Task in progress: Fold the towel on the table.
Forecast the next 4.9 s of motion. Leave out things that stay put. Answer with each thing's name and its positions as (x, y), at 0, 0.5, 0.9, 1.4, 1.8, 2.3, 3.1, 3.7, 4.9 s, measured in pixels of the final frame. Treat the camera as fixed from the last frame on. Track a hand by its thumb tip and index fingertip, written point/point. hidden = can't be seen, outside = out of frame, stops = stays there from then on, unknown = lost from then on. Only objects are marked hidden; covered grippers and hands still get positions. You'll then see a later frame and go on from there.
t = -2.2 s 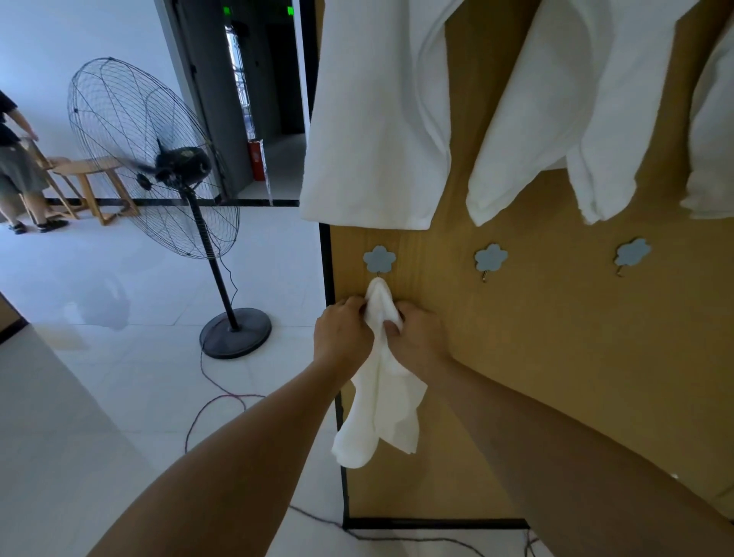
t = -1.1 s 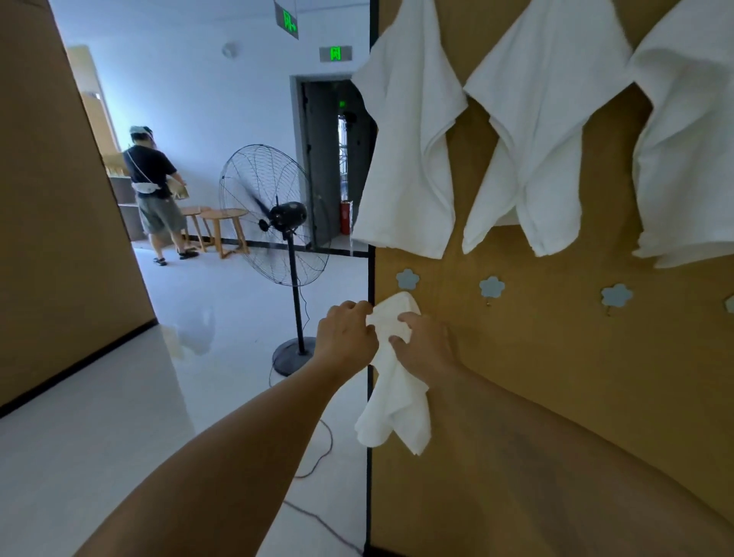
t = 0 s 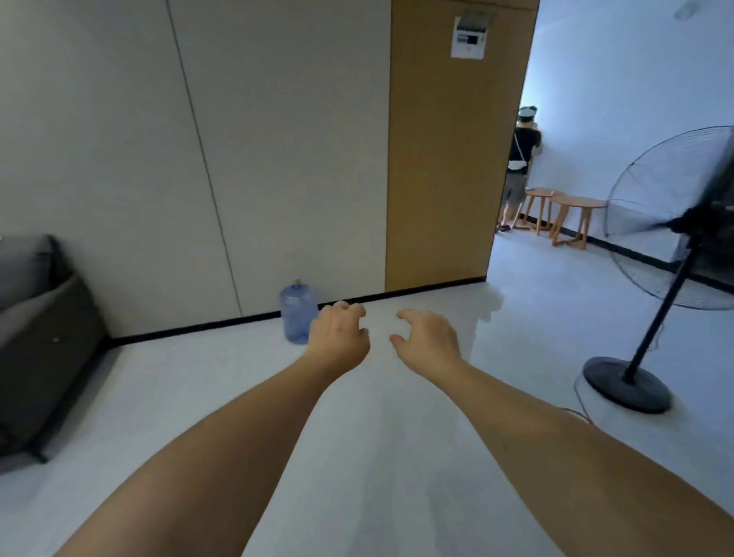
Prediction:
left hand: (362, 325)/(361, 310) (62, 378)/(61, 359) outside outside unknown
right hand: (392, 332)/(400, 311) (107, 379)/(120, 351) outside outside unknown

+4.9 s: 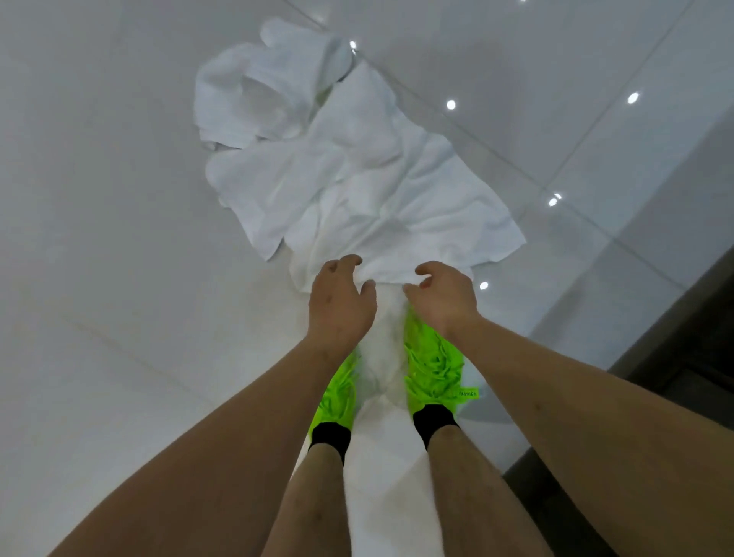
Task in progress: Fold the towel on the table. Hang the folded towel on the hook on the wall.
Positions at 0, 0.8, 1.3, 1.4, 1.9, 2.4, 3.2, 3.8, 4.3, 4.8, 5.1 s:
right hand: (405, 284)/(415, 270) (390, 269)/(395, 283) unknown

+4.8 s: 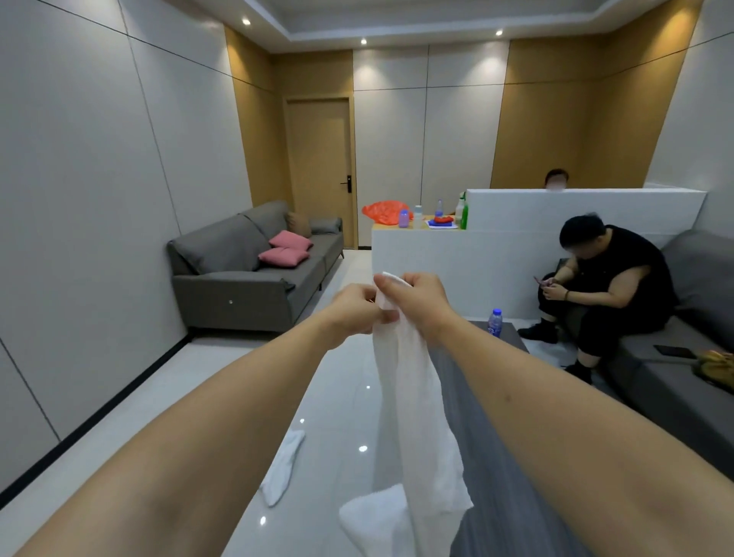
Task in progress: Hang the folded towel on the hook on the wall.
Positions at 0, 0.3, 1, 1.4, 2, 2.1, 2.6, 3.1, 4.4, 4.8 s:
white towel: (415, 431) (464, 413) (498, 388) (468, 377) (491, 277) (501, 252) (491, 272) (478, 414) (490, 437) (476, 443)
left hand: (396, 314)/(396, 303) (438, 283)/(440, 291) (463, 304)/(448, 305) (449, 308)/(446, 306) (460, 217)/(449, 216) (463, 191)/(452, 190) (465, 256)/(461, 256) (446, 443)/(433, 438) (439, 407)/(439, 413) (432, 404)/(430, 409)
right hand: (375, 274)/(386, 297) (439, 366)/(440, 354) (515, 379)/(522, 368) (496, 332)/(499, 336) (508, 230)/(512, 234) (514, 200)/(519, 205) (525, 286)/(532, 279) (539, 461)/(538, 467) (538, 426)/(542, 432) (513, 422)/(517, 423)

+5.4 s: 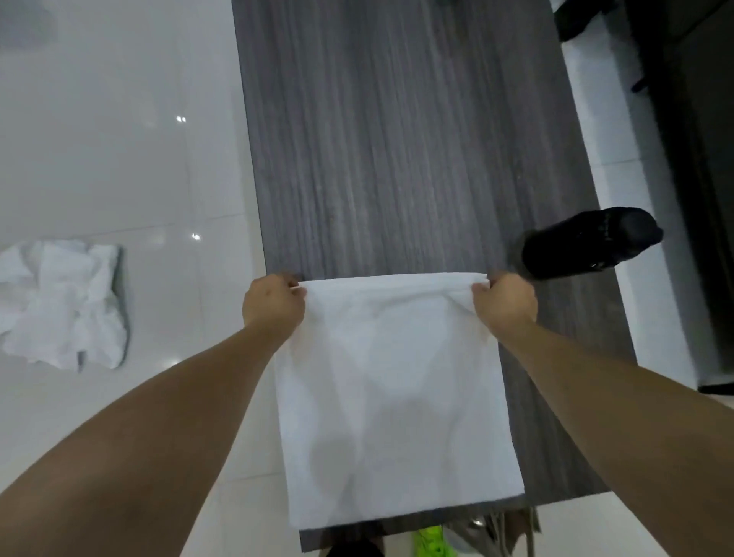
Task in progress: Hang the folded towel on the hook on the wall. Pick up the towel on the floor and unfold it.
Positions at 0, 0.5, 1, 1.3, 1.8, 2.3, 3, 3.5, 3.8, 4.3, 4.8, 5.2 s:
white towel: (396, 396) (396, 384) (396, 382) (392, 382) (392, 382) (393, 397) (406, 451) (413, 552) outside hidden hidden hidden
left hand: (294, 287)/(296, 285) (297, 271)/(293, 271) (300, 270)/(294, 263) (333, 313)/(327, 292) (362, 433)/(363, 411) (376, 499)/(368, 467) outside/(391, 548) outside outside unknown
right hand: (481, 286)/(484, 290) (483, 268)/(488, 277) (484, 273)/(494, 278) (458, 321)/(469, 295) (417, 445)/(413, 420) (404, 510)/(392, 477) (431, 543)/(421, 532) outside outside unknown

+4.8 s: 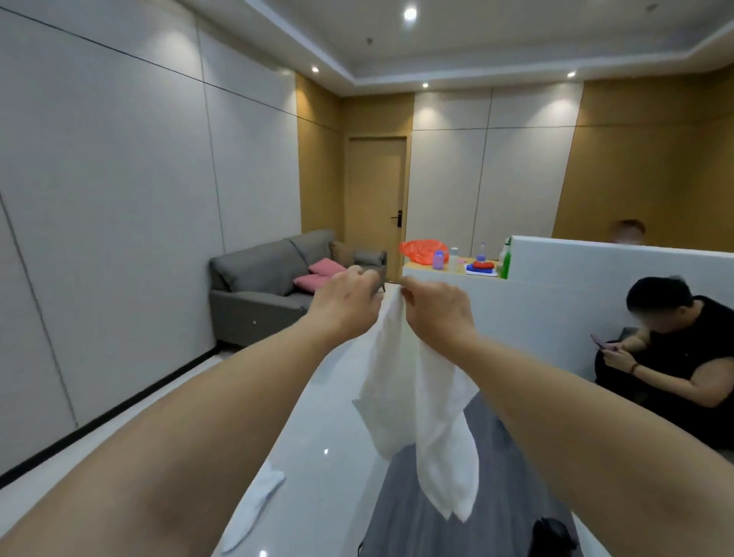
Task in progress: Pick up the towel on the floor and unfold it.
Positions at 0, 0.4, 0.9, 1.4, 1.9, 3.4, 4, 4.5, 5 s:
white towel: (419, 396) (292, 438) outside hidden hidden hidden hidden hidden hidden
left hand: (381, 289)/(374, 286) (250, 310)/(237, 306) outside unknown
right hand: (409, 287)/(405, 289) (279, 296)/(278, 297) outside unknown

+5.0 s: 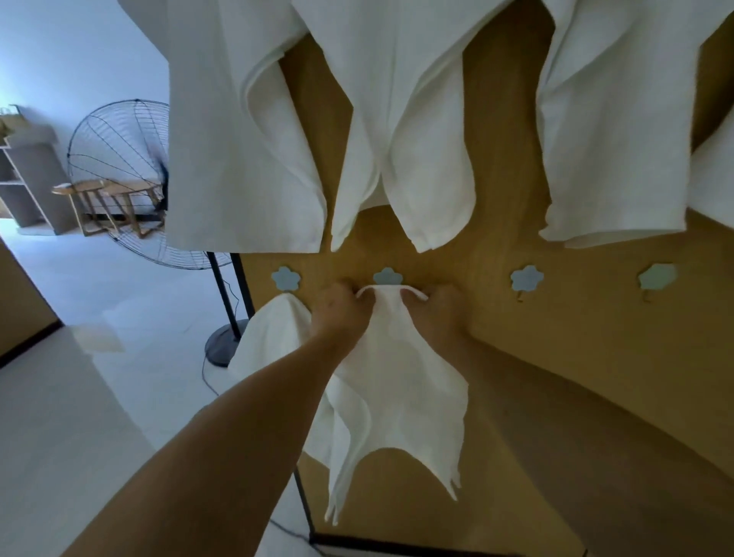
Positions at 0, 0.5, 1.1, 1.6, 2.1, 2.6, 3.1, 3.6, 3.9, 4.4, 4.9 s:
white towel: (392, 390) (389, 383) (383, 398) (379, 400) (382, 407) (387, 437) (387, 437) hidden hidden hidden hidden
left hand: (366, 282)/(360, 294) (381, 299)/(376, 308) (379, 305)/(384, 313) (379, 313)/(381, 314) (364, 317)/(365, 307) (294, 379)/(281, 350) outside unknown
right hand: (402, 287)/(413, 316) (385, 300)/(399, 315) (391, 309)/(387, 326) (393, 315)/(387, 332) (390, 326)/(391, 312) (323, 378)/(317, 356) outside unknown

